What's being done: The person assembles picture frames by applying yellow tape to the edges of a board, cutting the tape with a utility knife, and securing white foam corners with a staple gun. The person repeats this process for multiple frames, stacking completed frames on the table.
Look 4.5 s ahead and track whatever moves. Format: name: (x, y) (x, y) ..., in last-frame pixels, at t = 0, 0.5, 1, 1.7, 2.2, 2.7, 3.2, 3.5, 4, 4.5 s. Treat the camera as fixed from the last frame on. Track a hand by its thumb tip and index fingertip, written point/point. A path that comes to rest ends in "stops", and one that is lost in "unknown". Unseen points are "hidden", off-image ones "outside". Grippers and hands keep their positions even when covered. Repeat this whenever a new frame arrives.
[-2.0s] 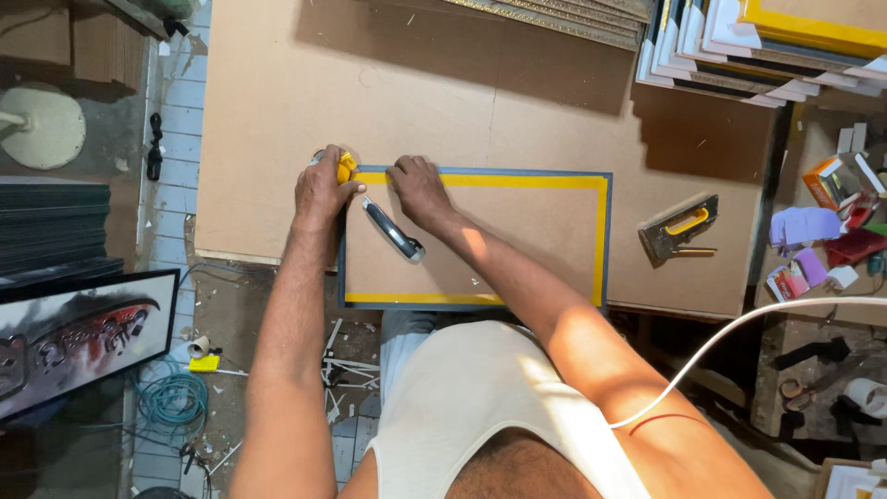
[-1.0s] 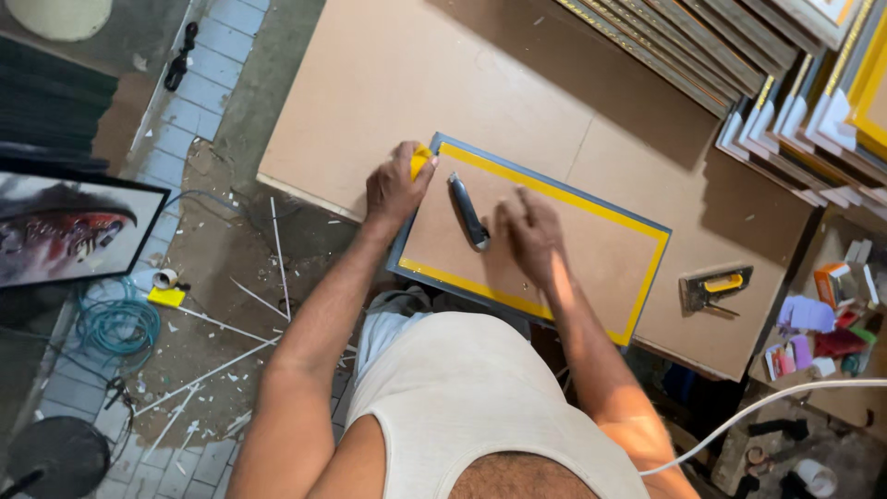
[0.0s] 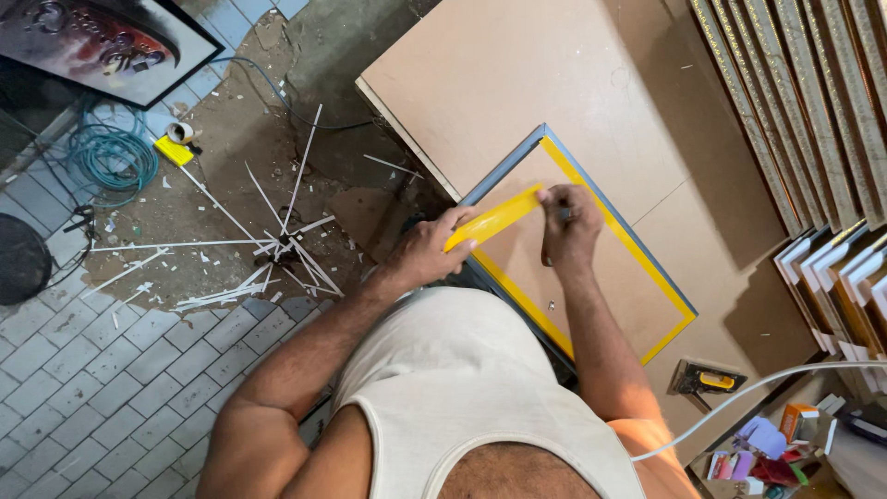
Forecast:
roll of yellow tape: (450, 238) (430, 230) (433, 233) (431, 228) (431, 226) (433, 223) (424, 224) (425, 223) (427, 224) (426, 209)
black utility knife: (550, 249) (550, 249) (550, 249) (550, 249) (550, 249) (550, 249) (550, 249) (564, 203) (484, 229) (486, 233)
left hand: (471, 243)/(469, 212) (451, 220)/(425, 229) (449, 220)/(441, 218) (447, 208)/(436, 206) (443, 204)/(430, 204) (454, 195)/(447, 197) (451, 185)/(436, 211) (449, 199)/(440, 209) (445, 204)/(443, 207) (434, 204)/(427, 196)
right hand: (539, 192)/(550, 199) (540, 144)/(553, 150) (535, 111)/(543, 119) (527, 106)/(536, 106) (431, 203)/(475, 146) (454, 185)/(498, 138) (452, 186)/(491, 140) (502, 192)/(533, 166) (467, 240)/(473, 220) (472, 248)/(473, 227)

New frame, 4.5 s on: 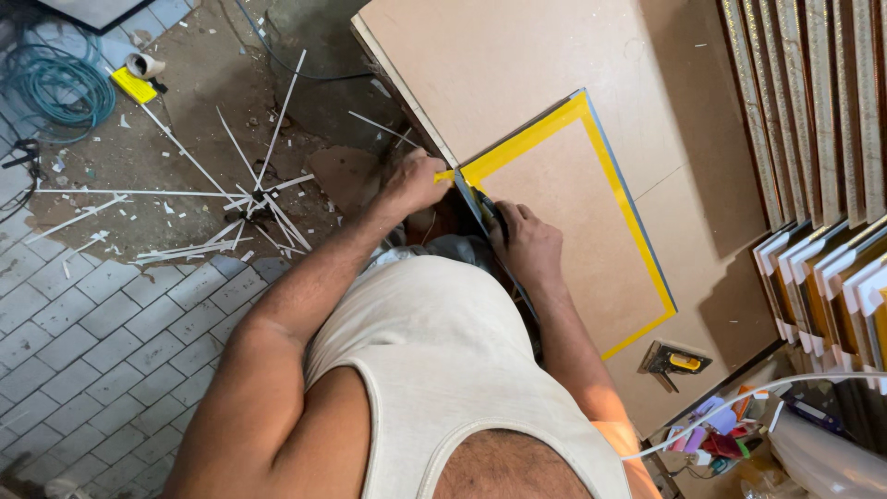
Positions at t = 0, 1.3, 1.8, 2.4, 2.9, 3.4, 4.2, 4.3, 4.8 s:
picture frame with yellow-taped back: (570, 229) (570, 229) (604, 225) (611, 241) (650, 291) (778, 376) (825, 329) (813, 316) (827, 313)
roll of yellow tape: (432, 180) (445, 51) stops
black utility knife: (488, 211) (709, 162) stops
white corner protector: hidden hidden hidden hidden hidden (809, 486) (879, 455) (871, 435) (870, 407)
left hand: (456, 177)/(449, 168) (508, 170)/(498, 163) (511, 155)/(504, 134) (575, 213)/(588, 193) (624, 360)/(669, 356) (745, 392)/(780, 391) outside (882, 444)/outside outside
right hand: (496, 227)/(499, 206) (597, 96)/(593, 89) (500, 179)/(511, 147) (665, 350)/(687, 357) (727, 473)/(751, 488) (797, 466)/(814, 478) (869, 477)/(874, 476) (855, 460)/(864, 459) (815, 394)/(821, 396)

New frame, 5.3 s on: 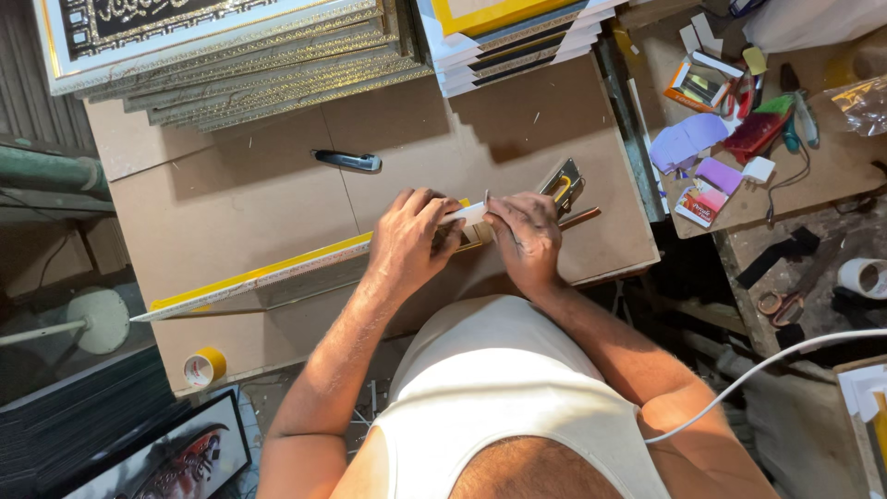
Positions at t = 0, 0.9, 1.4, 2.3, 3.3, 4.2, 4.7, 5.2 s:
picture frame with yellow-taped back: (316, 270) (311, 308) (307, 304) (308, 299) (295, 296) (302, 300) (296, 303) (287, 300)
white corner protector: (468, 213) (477, 262) (476, 260) (477, 253) stops
left hand: (458, 225)/(452, 205) (470, 278)/(472, 252) (466, 275)/(467, 249) stops
right hand: (486, 217)/(495, 203) (602, 389)/(584, 374) (688, 475)/(677, 469) outside/(654, 451) (680, 481)/(642, 471) (661, 482)/(650, 461) (665, 473)/(641, 463) (643, 453)/(628, 418)

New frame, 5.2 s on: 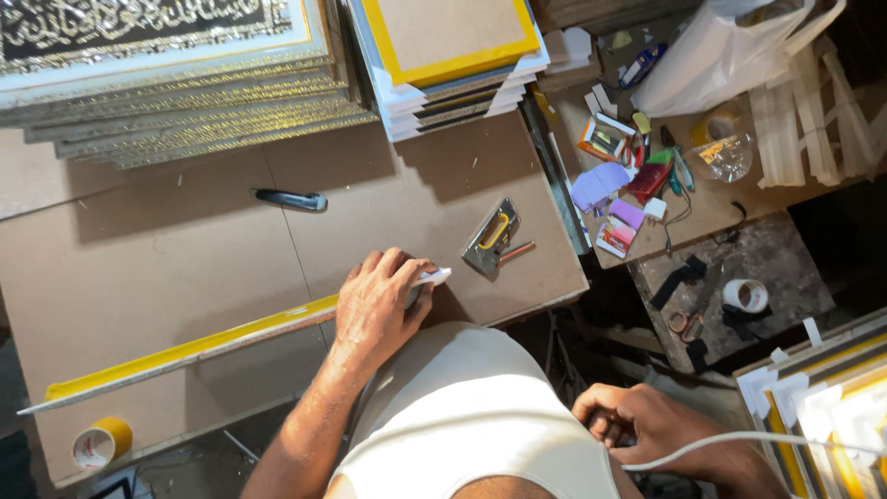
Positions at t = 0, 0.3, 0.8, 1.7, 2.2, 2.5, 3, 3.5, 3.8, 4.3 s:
picture frame with yellow-taped back: (236, 340) (235, 337) (230, 336) (242, 340) (323, 362) (323, 338) (304, 345) (297, 351) stops
metal staple gun with yellow grip: (493, 240) (493, 240) (493, 240) (496, 244) (504, 243) (504, 240) (495, 272) (500, 251) (490, 262) (473, 280)
white corner protector: (434, 277) (432, 274) (431, 275) (435, 278) (459, 282) (446, 269) (441, 272) stops
left hand: (427, 295)/(428, 270) (427, 290)/(429, 267) (423, 291)/(425, 268) (427, 297)/(425, 271) (455, 315)/(454, 291) (455, 284)/(447, 279) (442, 292)/(440, 283) (441, 294)/(435, 266) (436, 291)/(432, 277) (437, 287)/(429, 274)
right hand: (598, 457)/(582, 426) (595, 455)/(587, 448) (611, 445)/(592, 435) (496, 275)/(486, 241) (495, 276)/(493, 242) (496, 274)/(495, 242) (483, 286)/(500, 272) (485, 261)/(504, 250) (475, 276)/(498, 269) (458, 290)/(475, 280)

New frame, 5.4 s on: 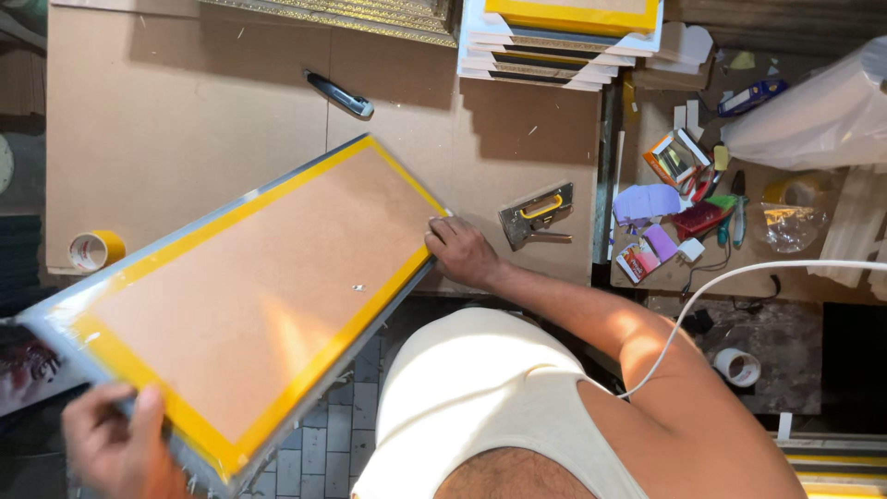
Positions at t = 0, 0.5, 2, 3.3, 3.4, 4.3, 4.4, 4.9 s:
picture frame with yellow-taped back: (256, 302) (312, 318) (197, 258) (232, 290) (244, 265) (277, 222) stops
metal staple gun with yellow grip: (536, 215) (536, 215) (536, 215) (536, 215) (536, 215) (520, 216) (518, 227) (447, 254)
white corner protector: hidden (468, 232) hidden (256, 200) (226, 156) hidden hidden hidden
white corner protector: hidden hidden (396, 188) (341, 302) (352, 288) (419, 247) stops
left hand: (159, 388)/(128, 388) (293, 364)/(253, 332) (373, 226)/(318, 160) (172, 387)/(170, 368) (238, 365)/(228, 341) (425, 264)/(415, 245) stops
right hand: (439, 254)/(431, 237) (498, 213)/(508, 178) (448, 191)/(471, 162) (356, 334)/(367, 290) (357, 307)/(372, 281) (504, 254)/(507, 213) (514, 257)/(521, 226) (438, 264)/(460, 253)

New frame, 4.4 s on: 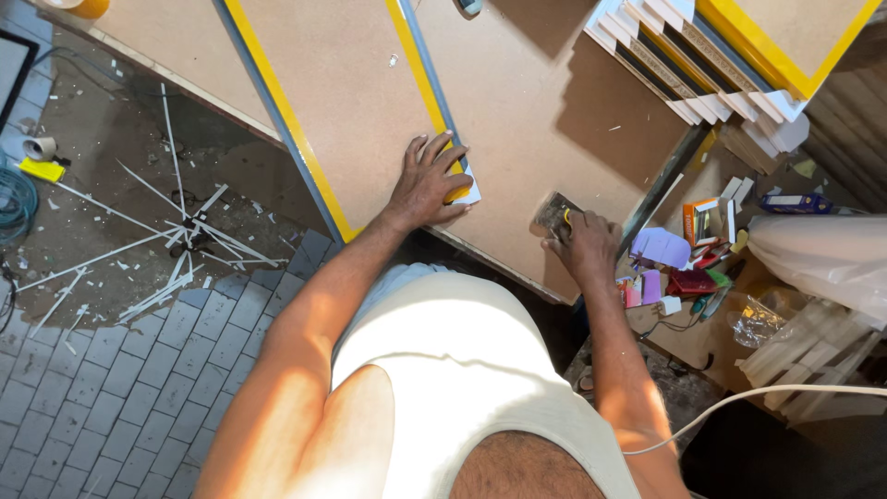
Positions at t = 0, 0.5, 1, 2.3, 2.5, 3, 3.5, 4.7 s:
picture frame with yellow-taped back: (342, 83) (342, 83) (342, 83) (381, 91) (343, 69) (349, 38) (348, 47) (322, 97)
metal staple gun with yellow grip: (563, 222) (494, 214) (526, 212) (554, 206) stops
white corner protector: (470, 191) (468, 190) (466, 194) hidden hidden hidden hidden (459, 29)
white corner protector: hidden hidden hidden (672, 255) (673, 245) (524, 138) (522, 129) (463, 174)
left hand: (466, 211)/(466, 187) (466, 208)/(466, 185) (413, 169)/(383, 123) (436, 116)/(406, 115) (486, 186)/(485, 147) (519, 143)/(532, 97) (516, 134)/(522, 117) (366, 182)/(392, 148)
right hand: (547, 247)/(570, 223) (477, 219)/(500, 218) (491, 228)/(529, 211) (662, 254)/(662, 258) (690, 246)/(690, 252) (524, 161)/(538, 161) (521, 154)/(543, 155) (470, 190)/(469, 182)

